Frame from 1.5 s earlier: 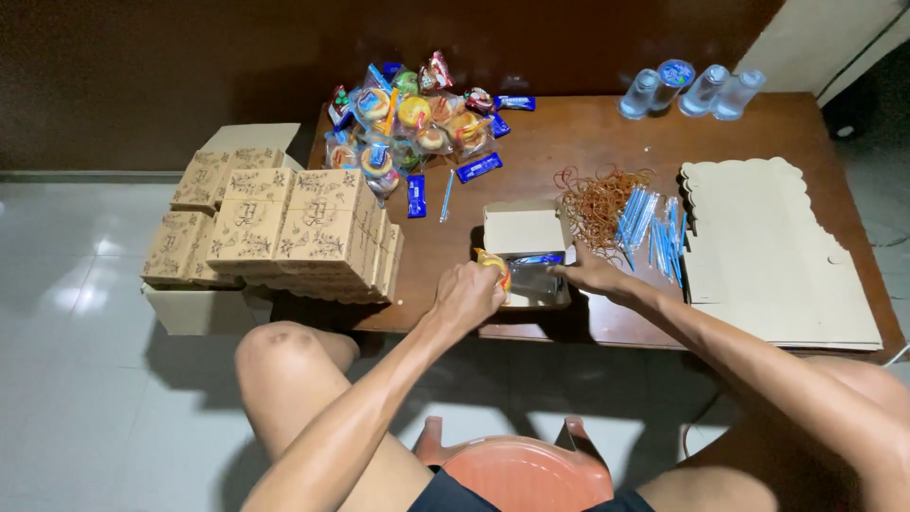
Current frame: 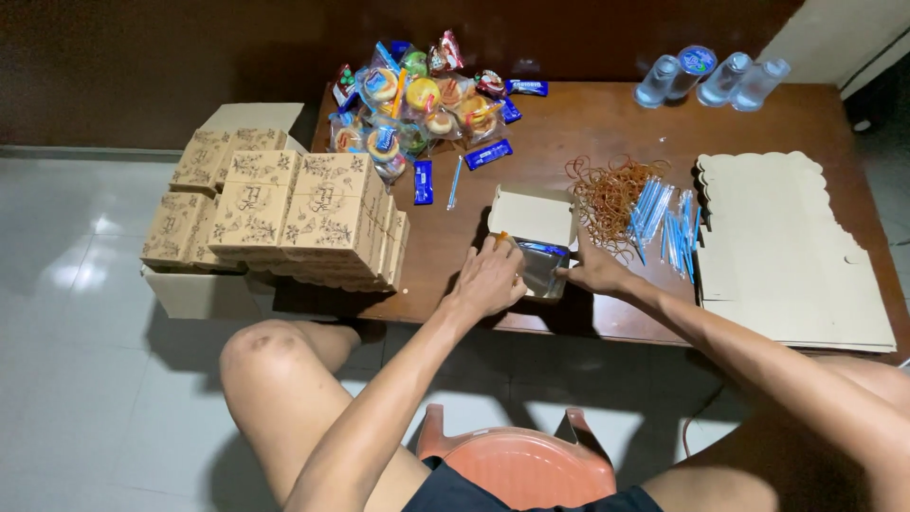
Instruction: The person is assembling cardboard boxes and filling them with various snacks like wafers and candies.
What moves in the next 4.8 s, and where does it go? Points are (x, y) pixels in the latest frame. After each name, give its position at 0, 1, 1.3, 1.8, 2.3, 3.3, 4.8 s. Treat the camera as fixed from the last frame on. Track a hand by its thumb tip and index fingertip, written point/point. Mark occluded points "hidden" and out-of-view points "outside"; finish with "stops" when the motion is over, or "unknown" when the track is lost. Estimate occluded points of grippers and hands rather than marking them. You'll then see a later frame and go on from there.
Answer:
yellow snack in clear wrapper: (502, 246) (497, 250) (499, 245) (500, 269) (500, 269) (500, 269) hidden
left hand: (521, 282)/(513, 269) (543, 309)/(517, 243) (552, 295)/(516, 239) (499, 284)/(470, 280) (492, 269)/(461, 267) (466, 240)/(458, 258) (496, 264)/(489, 283)
right hand: (552, 272)/(567, 217) (547, 276)/(565, 230) (544, 246)/(568, 228) (568, 231)/(565, 214) (582, 228)/(572, 224) (545, 230)/(555, 243) (525, 297)/(516, 265)

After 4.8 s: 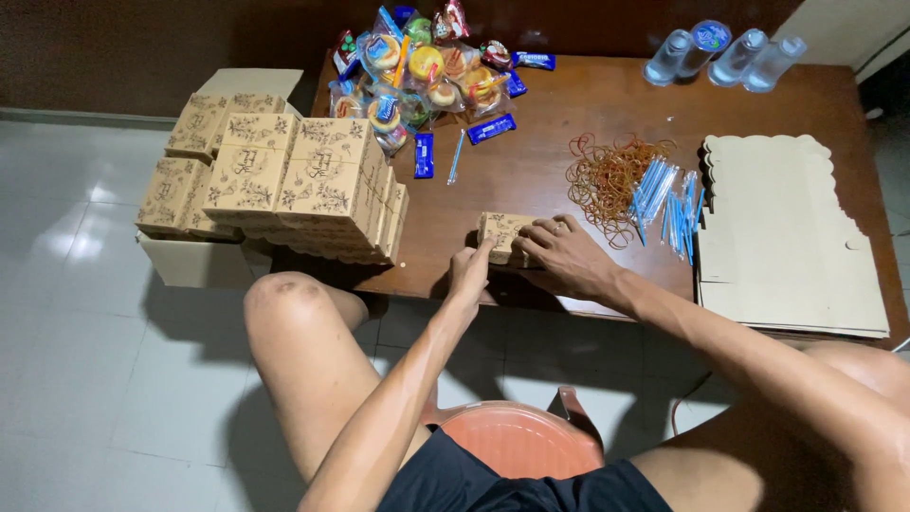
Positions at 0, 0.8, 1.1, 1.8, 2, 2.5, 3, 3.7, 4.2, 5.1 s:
right hand: (526, 274)/(518, 241) (521, 282)/(512, 270) (528, 280)/(510, 278) (531, 273)/(533, 263) (542, 262)/(520, 242) (545, 272)/(524, 237) (543, 262)/(527, 236) (574, 252)/(610, 227) (530, 288)/(584, 249) (536, 288)/(587, 254)

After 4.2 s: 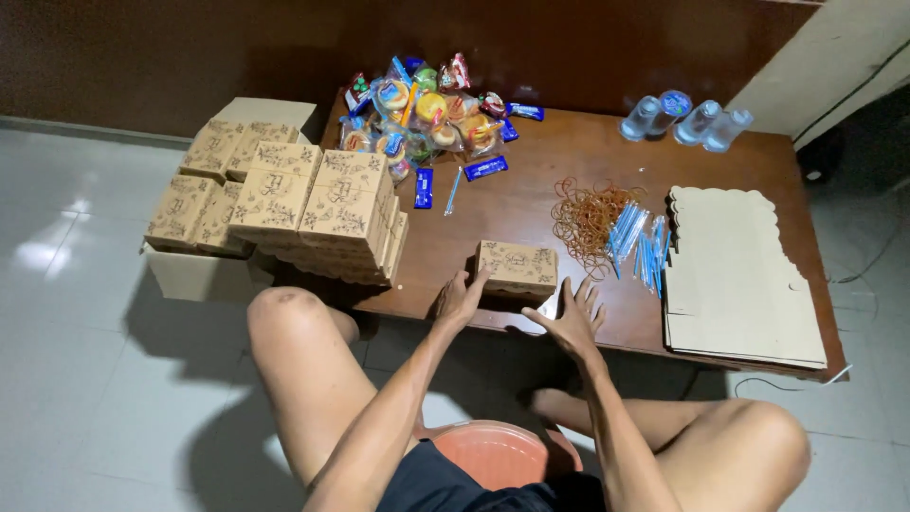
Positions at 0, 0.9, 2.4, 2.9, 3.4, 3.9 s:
left hand: (492, 267)/(471, 277) (493, 271)/(470, 278) (490, 290)/(476, 293) (492, 289)/(476, 293) (499, 286)/(493, 301) (499, 290)/(474, 294)
right hand: (519, 308)/(567, 276) (525, 307)/(570, 281) (547, 287)/(549, 295) (546, 290)/(548, 299) (542, 284)/(555, 290) (540, 290)/(556, 292)

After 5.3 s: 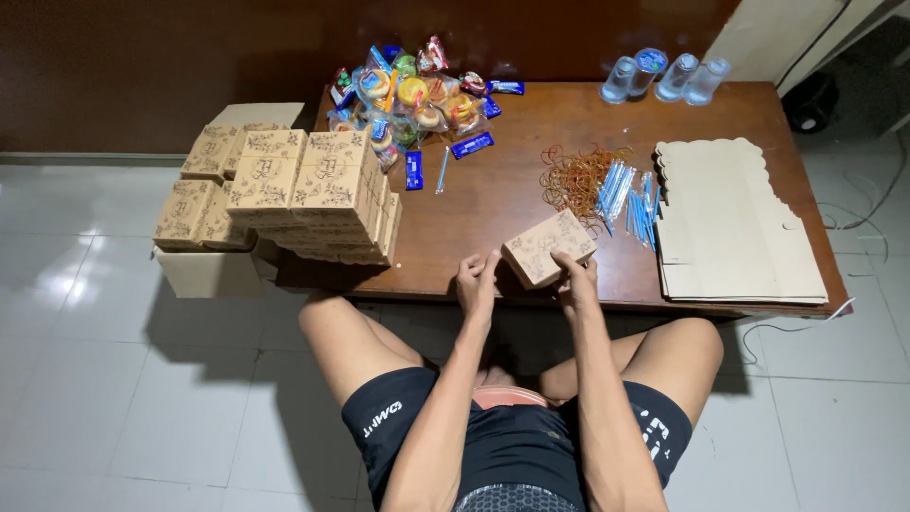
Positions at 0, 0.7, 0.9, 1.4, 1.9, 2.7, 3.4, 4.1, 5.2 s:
floral-printed cardboard snack box: (549, 247) (514, 287) (511, 288) (498, 306) (498, 317) (495, 331) (509, 341) (513, 356) (502, 334)
thin rubber band: hidden hidden hidden hidden (589, 234) hidden hidden (526, 306) (522, 293)
left hand: (497, 253)/(478, 258) (512, 280)/(493, 252) (508, 281)/(488, 257) (491, 294)/(482, 278) (487, 301)/(481, 287) (477, 301)/(498, 305) (503, 319)/(518, 309) (524, 331)/(533, 314) (512, 307)/(485, 275)
right hand: (549, 247)/(579, 248) (520, 271)/(525, 260) (551, 252)/(549, 259) (569, 246)/(591, 236) (591, 232)/(596, 231) (520, 316)/(517, 305) (529, 296)/(524, 302) (527, 286)/(539, 319) (531, 281)/(528, 278)

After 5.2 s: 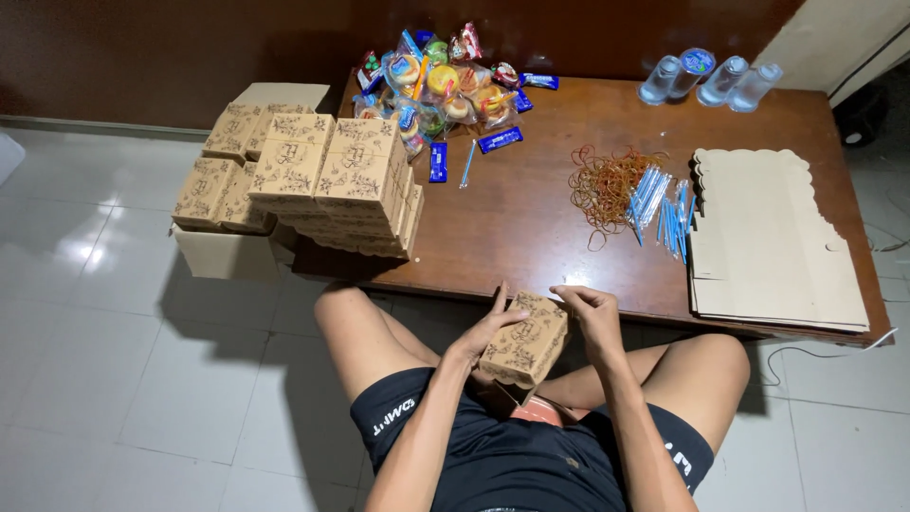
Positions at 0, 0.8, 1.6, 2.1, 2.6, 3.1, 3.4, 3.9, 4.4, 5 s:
floral-printed cardboard snack box: (523, 343) (517, 328) (504, 305) (501, 301) (508, 304) (513, 288) (505, 280) (513, 285) stops
thin rubber band: (545, 300) (536, 300) (510, 302) (505, 299) (511, 297) (514, 284) (506, 276) (513, 282) stops
left hand: (537, 317)/(507, 280) (529, 302)/(490, 270) (496, 284)/(458, 257) (508, 294)/(444, 254) (509, 295)/(501, 272) (514, 298)/(497, 267) (517, 286)/(485, 259) (520, 299)/(482, 258) (532, 293)/(488, 262) (514, 288)/(485, 265)
right hand: (555, 288)/(552, 286) (547, 295)/(544, 295) (517, 327)/(540, 330) (514, 343)/(534, 333) (522, 343)/(538, 327) (526, 331)/(545, 294) (538, 303)/(538, 312) (537, 302)/(537, 312) (543, 302)/(543, 308) (543, 305)/(546, 311)

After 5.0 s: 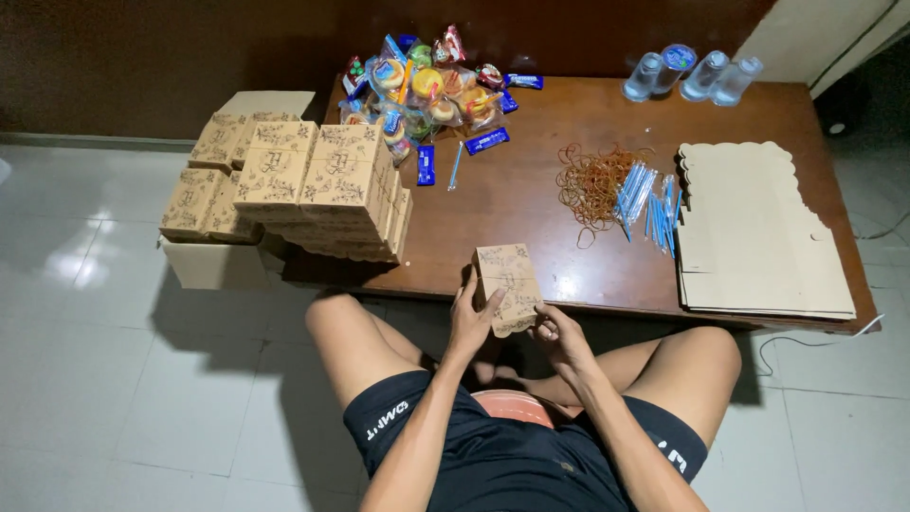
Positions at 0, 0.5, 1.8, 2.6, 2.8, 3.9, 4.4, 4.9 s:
floral-printed cardboard snack box: (508, 287) (508, 284) (501, 277) (504, 282) (504, 281) (252, 137) (254, 143) (261, 145)
thin rubber band: (509, 283) (510, 281) (503, 273) (507, 279) (506, 278) (248, 128) (251, 135) (255, 138)
left hand: (504, 289)/(474, 266) (528, 313)/(480, 263) (497, 295)/(472, 287) (493, 295)/(478, 281) (487, 293)/(474, 279) (224, 154)/(200, 172) (224, 166)/(222, 183) (413, 268)/(387, 252)
right hand: (534, 305)/(537, 311) (534, 302)/(537, 317) (515, 307)/(522, 312) (530, 296)/(520, 306) (546, 288)/(524, 308) (542, 291)/(521, 308) (540, 294)/(522, 308) (556, 300)/(553, 306)

